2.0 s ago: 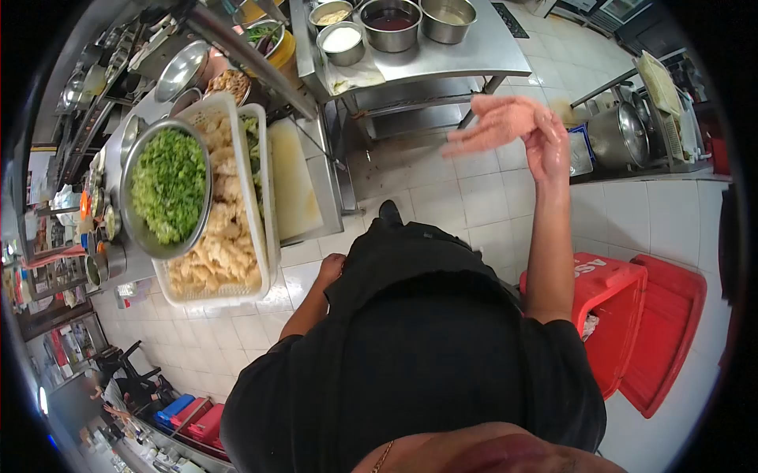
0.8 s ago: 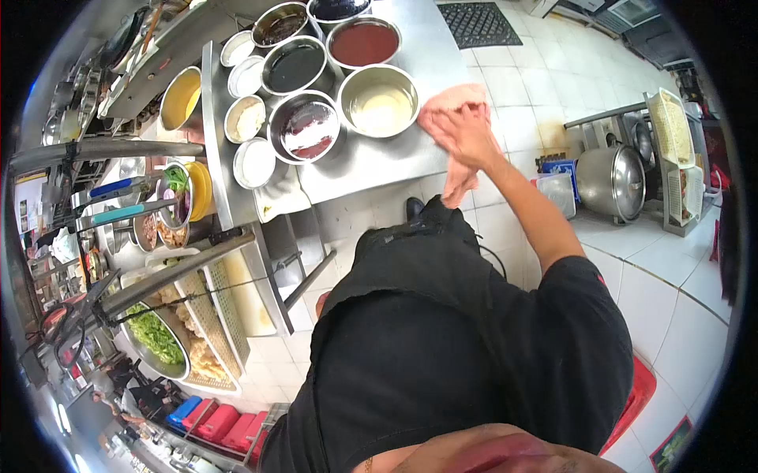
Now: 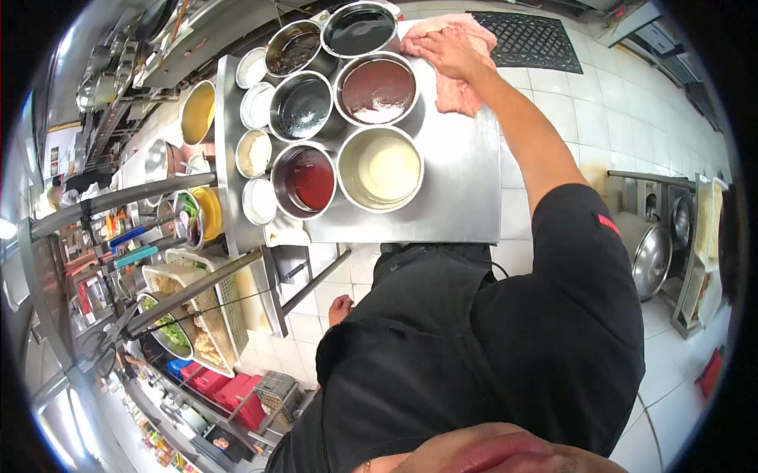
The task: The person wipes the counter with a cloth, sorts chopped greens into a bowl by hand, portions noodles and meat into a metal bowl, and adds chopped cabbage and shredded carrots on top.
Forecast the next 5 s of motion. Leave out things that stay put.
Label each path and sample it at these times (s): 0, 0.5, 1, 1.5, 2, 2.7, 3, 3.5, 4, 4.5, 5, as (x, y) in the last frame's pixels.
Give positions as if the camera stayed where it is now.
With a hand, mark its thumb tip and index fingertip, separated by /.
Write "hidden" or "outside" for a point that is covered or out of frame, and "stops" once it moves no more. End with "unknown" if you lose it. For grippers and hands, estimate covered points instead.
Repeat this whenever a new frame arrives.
pink cloth: (455, 61) (453, 58) (465, 244) (444, 222) stops
left hand: (348, 300)/(349, 297) (352, 317)/(352, 315) (328, 292)/(330, 292) (318, 281)/(318, 275) (327, 305)/(326, 299) (340, 314)/(339, 309) (346, 317)/(348, 314) (336, 310)/(337, 307) (354, 313)/(356, 312) (332, 306)/(334, 302) (337, 311)/(338, 309)
right hand: (424, 52)/(419, 42) (469, 22)/(476, 29) (494, 204)/(497, 190) (450, 159)/(463, 150) (350, 132)/(355, 125) (285, 151)/(286, 146) (286, 150)/(288, 144) (287, 158)/(289, 153) (387, 133)/(392, 116) (382, 139)/(383, 125) (375, 144)/(379, 130)

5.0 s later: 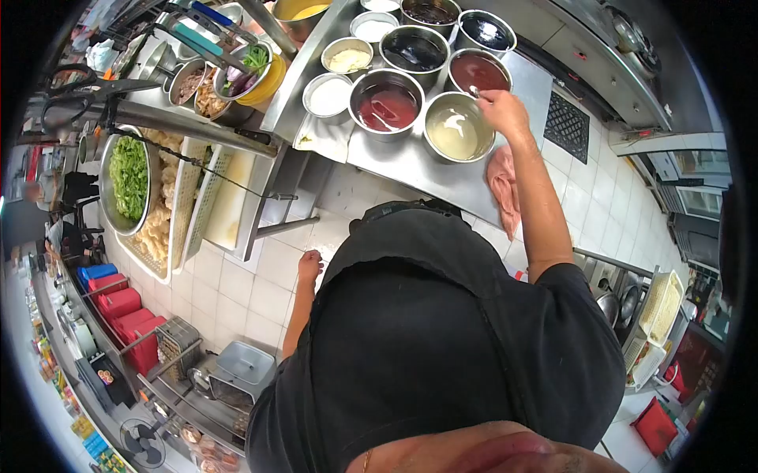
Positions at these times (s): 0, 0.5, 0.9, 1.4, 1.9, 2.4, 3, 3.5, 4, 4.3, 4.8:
pink cloth: (502, 187) (502, 187) (502, 187) (502, 187) (533, 172) (538, 104) (542, 106) (486, 223) (283, 256) (232, 293) (235, 309)
left hand: (318, 253)/(320, 252) (312, 264)/(314, 263) (324, 290)/(325, 290) (312, 273)/(313, 272) (308, 245)/(309, 245) (336, 272)/(333, 272) (338, 275)/(337, 273) (301, 290)/(301, 289) (267, 281)/(277, 273) (221, 296)/(228, 286) (229, 312)/(235, 307)
right hand: (482, 100)/(484, 95) (458, 28)/(451, 16) (449, 30)/(450, 28) (518, 87)/(520, 76) (508, 157)/(508, 141) (515, 71)/(511, 61) (517, 79)/(518, 71) (460, 218)/(451, 203) (280, 249)/(276, 241) (225, 298)/(210, 291) (226, 313)/(225, 306)

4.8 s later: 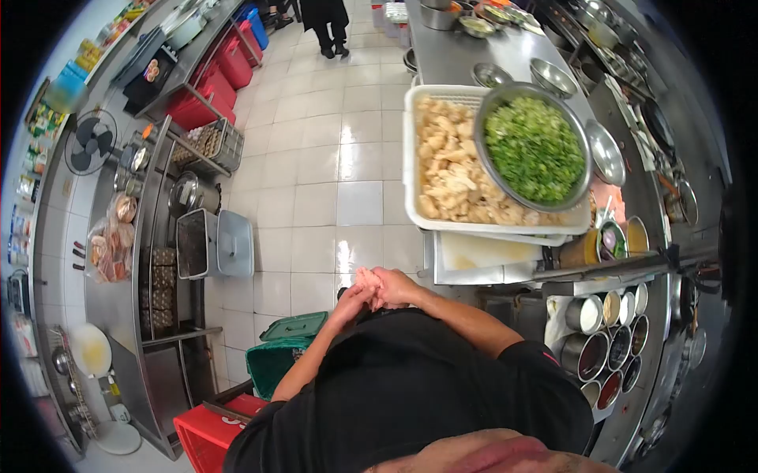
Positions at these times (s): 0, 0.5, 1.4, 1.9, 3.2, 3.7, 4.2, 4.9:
pink cloth: (368, 285) (355, 239) (358, 95) (414, 79) (450, 86) stops
left hand: (372, 288)/(377, 290) (259, 269)/(259, 264) (249, 220)/(252, 223) (266, 164)/(268, 167) (339, 68)/(340, 71) (371, 47)/(372, 50) (360, 59)/(361, 61) (367, 50)/(368, 53)
right hand: (374, 289)/(375, 280) (337, 236)/(347, 231) (343, 75)/(354, 79) (393, 45)/(406, 53) (497, 89)/(501, 95) (494, 87)/(500, 94) (498, 79)/(498, 81) (500, 98)/(501, 104)

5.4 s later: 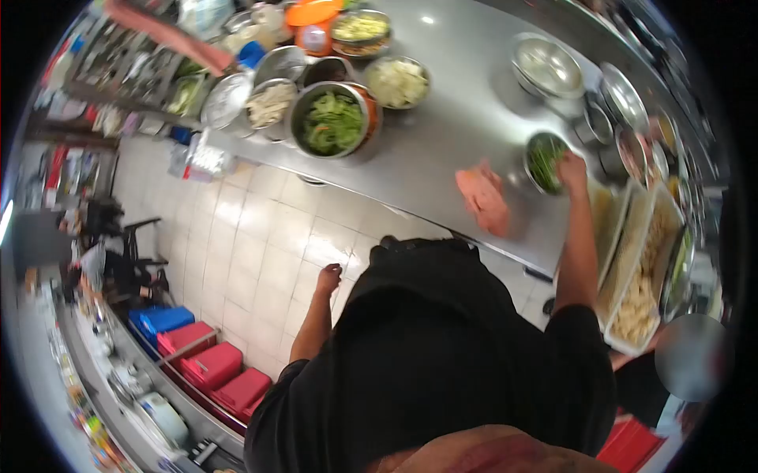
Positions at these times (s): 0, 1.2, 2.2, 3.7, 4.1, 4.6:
steel bowl of green stalks: hidden hidden outside outside (392, 3) (478, 85)
small pinch of green stalks: hidden (565, 131) outside hidden hidden hidden
left hand: (339, 269)/(338, 264) (322, 255)/(323, 252) (320, 273)/(320, 273) (322, 256)/(320, 255) (317, 256)/(316, 255) (314, 240)/(315, 237)
right hand: (559, 161)/(560, 158) (558, 128)/(557, 126) outside outside (411, 8)/(412, 11) (484, 107)/(481, 112)

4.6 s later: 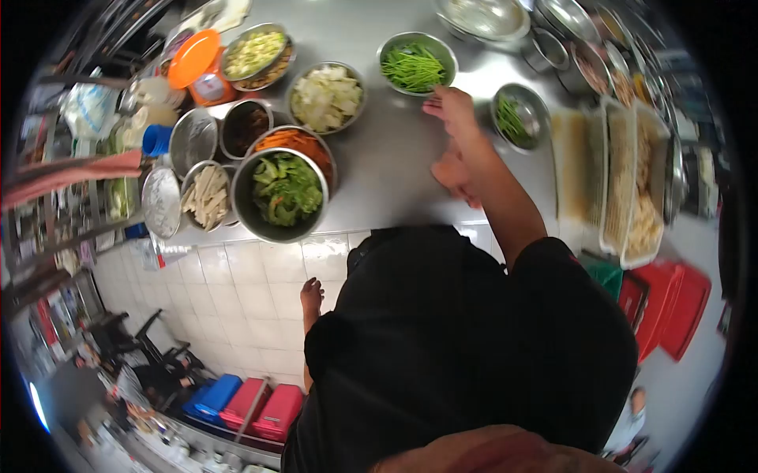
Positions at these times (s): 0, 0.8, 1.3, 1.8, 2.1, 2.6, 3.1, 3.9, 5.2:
steel bowl of green stalks: (417, 64) (431, 86) stops
small bunch of green stalks: hidden hidden (535, 94) (537, 97) (532, 100) (536, 103) (526, 92) (536, 100) (413, 82)
right hand: (433, 86)/(430, 90) (516, 110)/(516, 106) (533, 99)/(533, 99) (530, 101)/(527, 95) (540, 94)/(531, 94) (544, 93)/(542, 97) (538, 84)/(533, 88) (548, 91)/(543, 95) (418, 76)/(414, 71)

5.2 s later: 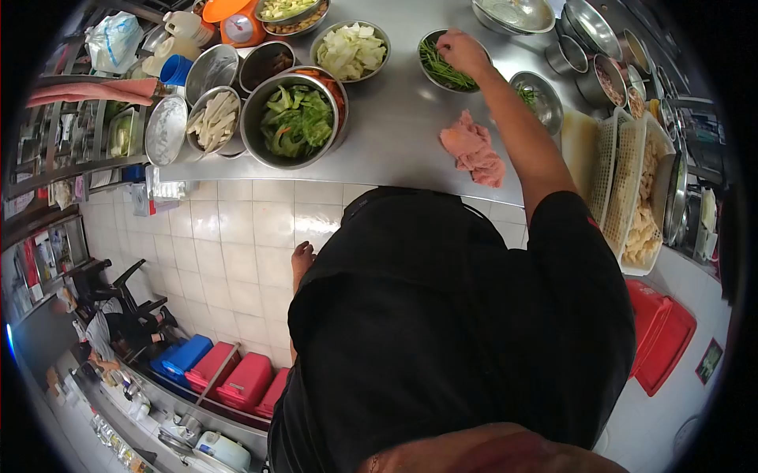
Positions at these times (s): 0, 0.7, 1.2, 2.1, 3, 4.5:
single green stalk: hidden hidden hidden hidden (538, 61) (459, 103)
right hand: (443, 47)/(440, 42) (551, 109)/(548, 105) (538, 104)/(537, 100) (555, 105)/(549, 98) (553, 71)/(553, 67) (470, 104)/(460, 93)

